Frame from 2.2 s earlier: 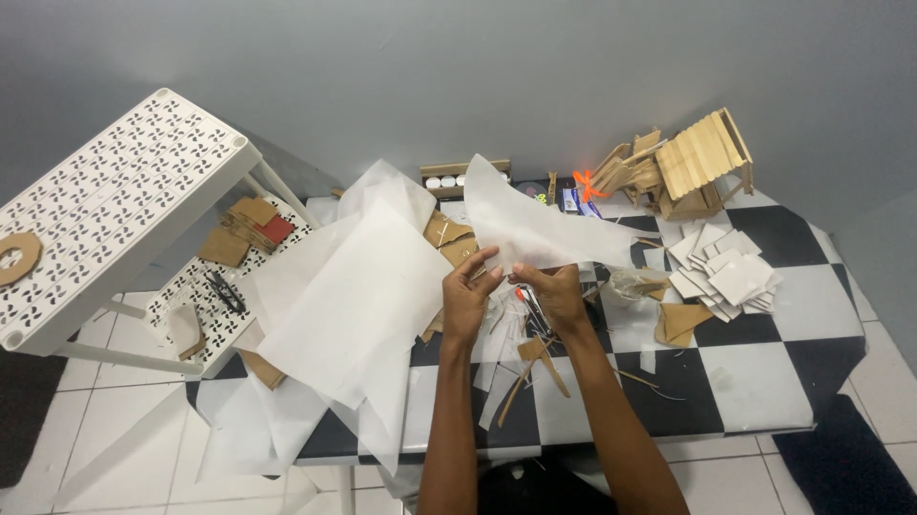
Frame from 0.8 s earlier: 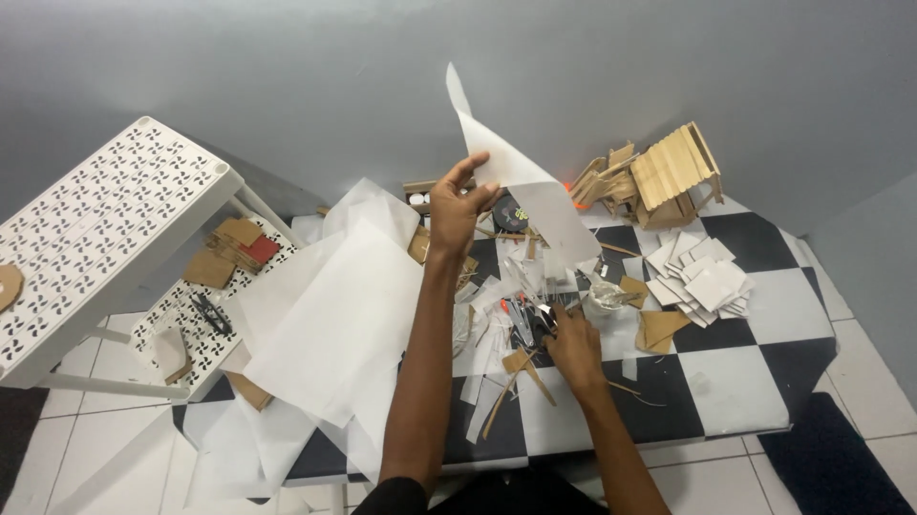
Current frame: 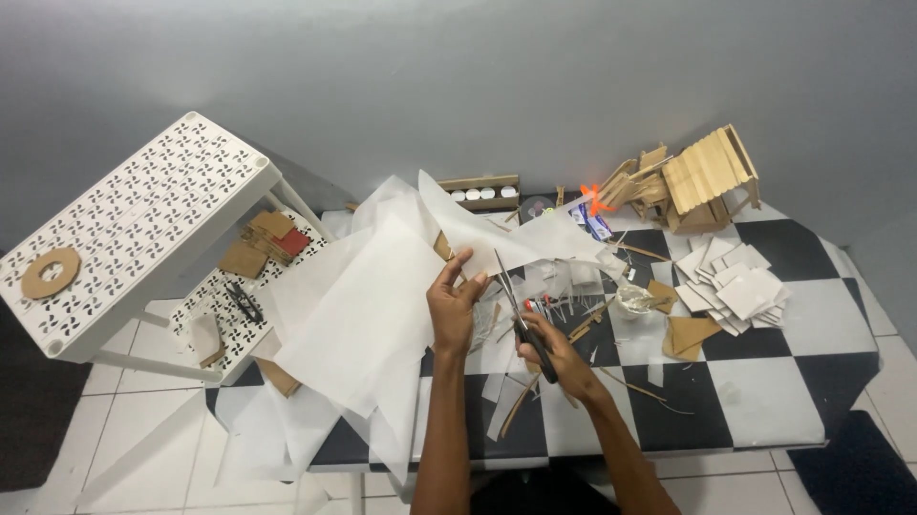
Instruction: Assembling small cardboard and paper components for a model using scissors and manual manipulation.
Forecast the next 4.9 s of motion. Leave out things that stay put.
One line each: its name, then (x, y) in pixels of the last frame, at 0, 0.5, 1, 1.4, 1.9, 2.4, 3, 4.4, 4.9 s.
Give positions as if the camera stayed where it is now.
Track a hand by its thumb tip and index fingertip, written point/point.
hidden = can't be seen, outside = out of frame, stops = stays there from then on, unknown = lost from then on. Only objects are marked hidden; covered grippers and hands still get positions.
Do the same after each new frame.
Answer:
translucent white paper piece: (504, 240) (504, 241) (518, 244) (523, 243) (523, 245) (524, 244) (515, 240) (514, 276) (516, 274)
black-handled scissors: (524, 323) (524, 318) (529, 322) (529, 321) (528, 315) (525, 310) (534, 314) (556, 286) (554, 286)
left hand: (486, 276)/(467, 249) (489, 281)/(471, 253) (495, 285)/(478, 256) (499, 285)/(481, 257) (501, 288)/(480, 256) (501, 291)/(480, 260) (489, 292)/(470, 258) (470, 291)/(480, 253) (468, 286)/(480, 248)
right hand: (516, 347)/(511, 318) (525, 342)/(520, 314) (527, 346)/(518, 322) (525, 346)/(520, 322) (524, 341)/(521, 316) (521, 332)/(517, 308) (538, 339)/(534, 316) (570, 305)/(549, 286) (563, 305)/(546, 285)

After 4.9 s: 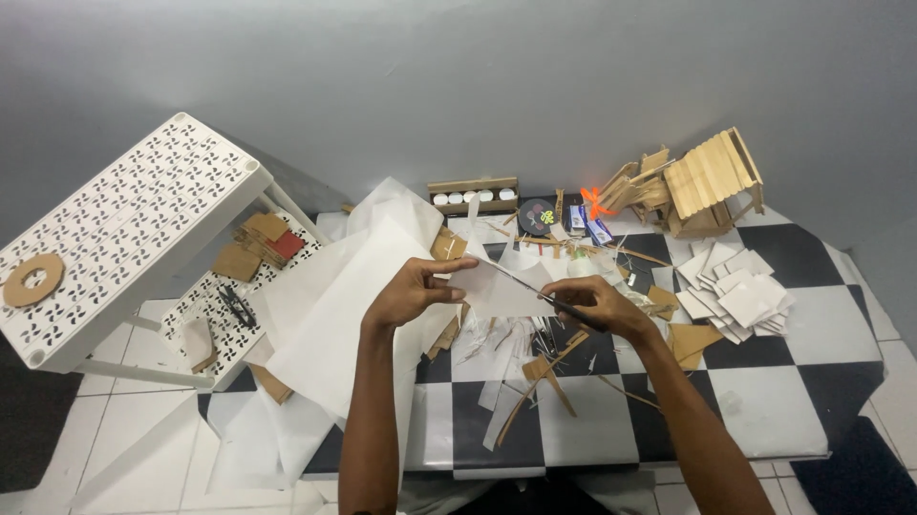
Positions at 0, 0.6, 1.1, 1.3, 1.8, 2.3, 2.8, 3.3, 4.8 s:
black-handled scissors: (550, 299) (542, 304) (543, 323) (544, 325) (535, 314) (524, 306) (550, 367) stops
paper-covered cardboard square: (474, 279) (477, 286) (476, 299) (478, 303) (481, 297) (489, 289) (545, 322) (535, 324) (531, 252)
clear plastic glue cup: (632, 309) (632, 309) (632, 309) (632, 309) (632, 309) (632, 309) (632, 309) (635, 315) (540, 304)
glue applicator stick: (598, 316) (598, 316) (598, 316) (598, 316) (598, 316) (598, 316) (598, 316) (598, 316) (561, 323)
left hand: (462, 298)/(474, 259) (461, 303)/(473, 267) (460, 316)/(477, 281) (464, 318)/(483, 283) (460, 313)/(475, 281) (493, 306)/(485, 273) (548, 346)/(545, 325) (539, 341)/(533, 316) (516, 262)/(524, 244)
right hand: (559, 316)/(542, 296) (550, 318)/(540, 301) (549, 334)/(532, 319) (547, 333)/(527, 318) (538, 334)/(526, 313) (534, 321)/(529, 298) (551, 335)/(554, 330) (620, 332)/(665, 321) (561, 334)/(565, 332)

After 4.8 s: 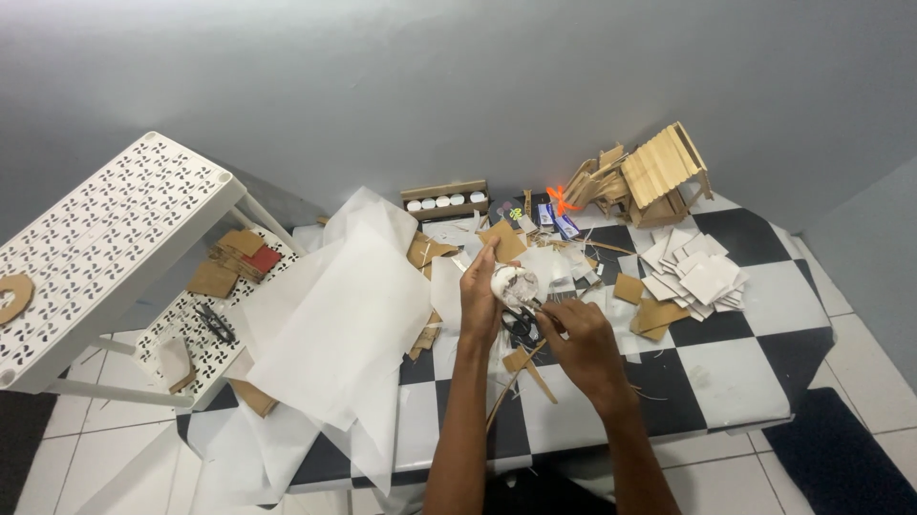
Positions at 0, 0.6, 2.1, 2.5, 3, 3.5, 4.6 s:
paper-covered cardboard square: (503, 240) (502, 242) (514, 249) (520, 248) (527, 244) (520, 242) (519, 242)
glue applicator stick: (536, 306) (528, 303) (527, 303) (527, 296) (520, 296) (516, 300) (500, 313)
left hand: (489, 251)/(496, 235) (491, 259)/(494, 236) (496, 266)/(505, 245) (499, 263)/(511, 243) (502, 261)/(520, 236) (498, 262)/(512, 237) (501, 260)/(510, 237)
right hand: (536, 315)/(540, 313) (529, 311)/(529, 312) (529, 311)/(529, 320) (527, 310)/(528, 319) (526, 310)/(525, 318) (526, 309)/(527, 320) (523, 320)/(519, 327)

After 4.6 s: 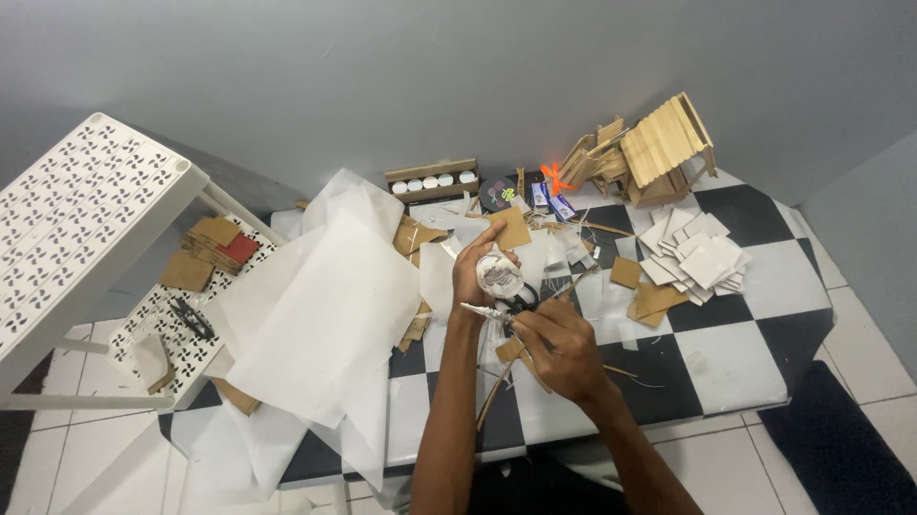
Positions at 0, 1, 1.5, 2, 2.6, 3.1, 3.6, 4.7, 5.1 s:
paper-covered cardboard square: (510, 229) (522, 233) (528, 238) (519, 245) (542, 263) (552, 256) (500, 183) (508, 281) (504, 286)
clear plastic glue cup: (499, 276) (499, 283) (504, 282) (506, 289) (570, 290) (582, 282) (576, 301) stops
glue applicator stick: (490, 312) (514, 304) (524, 296) (525, 297) (584, 310) (600, 297) (619, 258) (557, 269) (546, 278)
left hand: (491, 249)/(501, 223) (497, 253)/(514, 228) (503, 252)/(520, 229) (500, 261)/(514, 236) (542, 278)/(538, 259) (552, 288)/(562, 253) (516, 201)/(499, 182) (515, 297)/(490, 262) (510, 296)/(486, 265)
right hand: (515, 318)/(511, 326) (532, 311)/(520, 318) (545, 303)/(523, 306) (549, 301)/(542, 314) (603, 294)/(593, 302) (621, 289)/(613, 290) (638, 271)/(627, 282) (576, 280)/(577, 266) (572, 289)/(573, 278)

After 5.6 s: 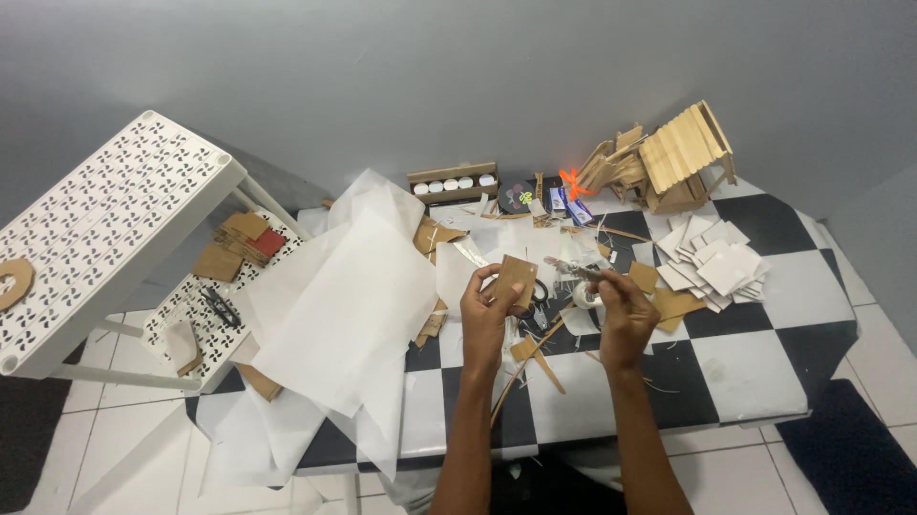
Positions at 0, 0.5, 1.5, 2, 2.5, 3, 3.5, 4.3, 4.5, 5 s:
glue applicator stick: (573, 269) (560, 270) (574, 285) (555, 289) (555, 289) (552, 291) (556, 288) (559, 283) (555, 285) (569, 286)
left hand: (521, 286)/(503, 265) (535, 288)/(529, 280) (513, 281)/(505, 270) (520, 282)/(505, 274) (517, 280)/(503, 276) (513, 278)/(502, 279) stops
right hand: (604, 283)/(602, 272) (587, 278)/(583, 269) (595, 292)/(590, 280) (584, 293)/(579, 285) (580, 297)/(574, 289) (579, 302)/(574, 293) (582, 300)/(581, 291) stops

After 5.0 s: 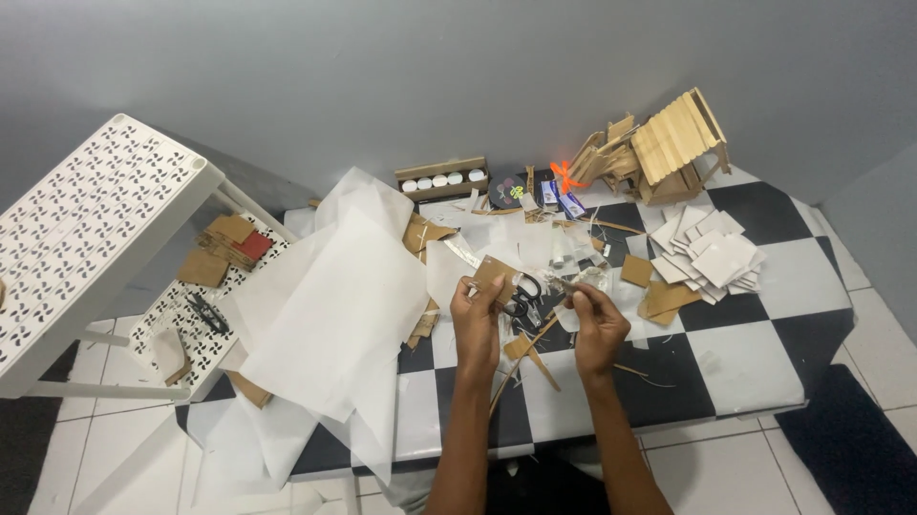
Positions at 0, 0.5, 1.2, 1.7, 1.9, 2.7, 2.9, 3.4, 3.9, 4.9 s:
glue applicator stick: (562, 283) (565, 285) (537, 293) (539, 287) (564, 283) (547, 290) (550, 289) (541, 277) stops
right hand: (575, 292)/(575, 284) (577, 295)/(577, 286) (558, 303)/(558, 293) (560, 300)/(558, 290) (574, 295)/(575, 286) (570, 299)/(568, 289) (576, 299)/(571, 291) (570, 287)/(565, 278) (578, 286)/(563, 292) (572, 295)/(569, 283)

